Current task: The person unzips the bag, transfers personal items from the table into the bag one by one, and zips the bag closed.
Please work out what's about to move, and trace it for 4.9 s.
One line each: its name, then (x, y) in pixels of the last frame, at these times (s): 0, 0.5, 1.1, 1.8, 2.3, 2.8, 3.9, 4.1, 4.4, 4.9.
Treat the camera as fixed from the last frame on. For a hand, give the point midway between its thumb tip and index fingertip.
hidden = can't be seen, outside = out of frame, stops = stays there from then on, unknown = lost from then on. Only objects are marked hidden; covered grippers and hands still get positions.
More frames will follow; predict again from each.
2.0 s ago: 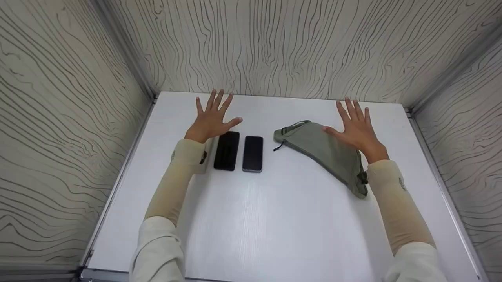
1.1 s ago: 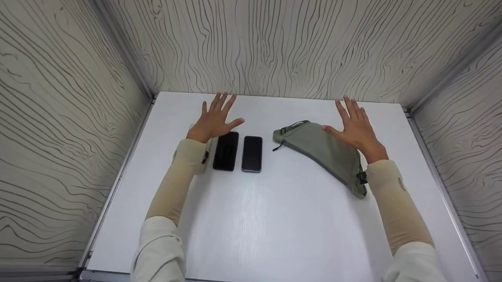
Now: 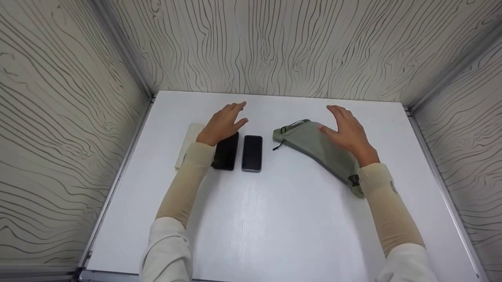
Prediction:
left hand: (253, 119) (261, 122) (269, 128) (274, 133) (277, 136) (279, 140) (285, 144) (284, 145) (283, 147) (281, 151)
right hand: (330, 124) (324, 128) (318, 132) (310, 136) (304, 141) (299, 145) (292, 152) (291, 153) (290, 155) (288, 159)

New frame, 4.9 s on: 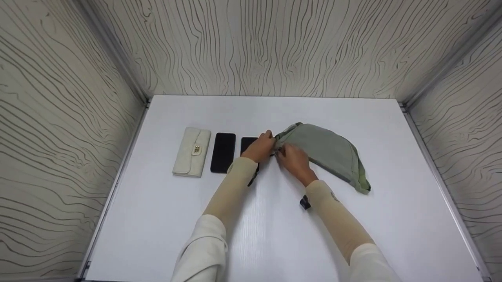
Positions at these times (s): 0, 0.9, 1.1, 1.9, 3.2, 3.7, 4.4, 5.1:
right hand: (286, 160) (286, 162) (287, 161) (290, 161) (292, 163) (294, 163) stops

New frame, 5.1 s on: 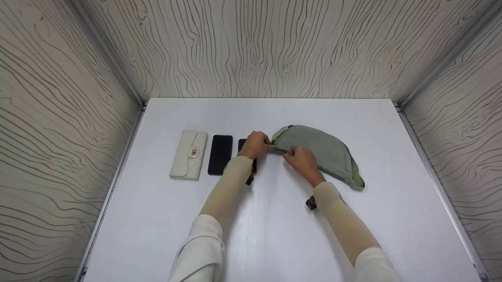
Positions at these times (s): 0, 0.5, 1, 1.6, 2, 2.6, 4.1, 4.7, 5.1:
right hand: (294, 164) (294, 162) (293, 163) (295, 163) (297, 164) (300, 163) (307, 166) (310, 167) (312, 167)

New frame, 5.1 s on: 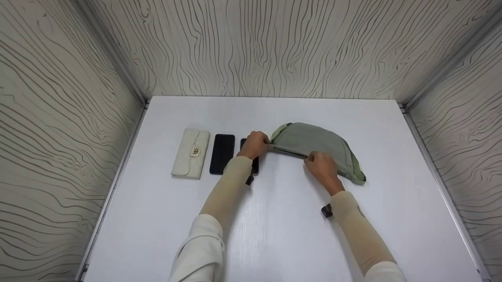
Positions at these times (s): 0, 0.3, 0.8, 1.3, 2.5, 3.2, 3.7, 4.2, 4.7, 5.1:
right hand: (315, 168) (316, 169) (319, 169) (321, 169) (326, 171) (331, 173) (333, 174) (335, 174) (338, 176) (341, 176)

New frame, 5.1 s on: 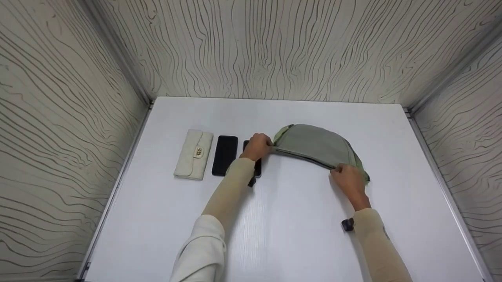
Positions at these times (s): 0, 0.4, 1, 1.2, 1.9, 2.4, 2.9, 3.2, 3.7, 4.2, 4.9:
right hand: (344, 180) (344, 181) (345, 181) (346, 182) (349, 184) (350, 185) (352, 186) (354, 186) stops

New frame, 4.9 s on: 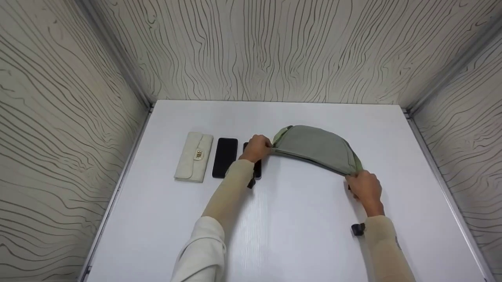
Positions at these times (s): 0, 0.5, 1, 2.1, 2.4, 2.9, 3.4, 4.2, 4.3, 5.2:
left hand: (279, 155) (279, 155) (277, 152) (277, 151) (277, 150) (279, 150) (286, 152) (298, 165) (299, 166) (303, 173)
right hand: (357, 188) (357, 189) (355, 190) (349, 183) (347, 178) (341, 172) (334, 168) (323, 166) stops

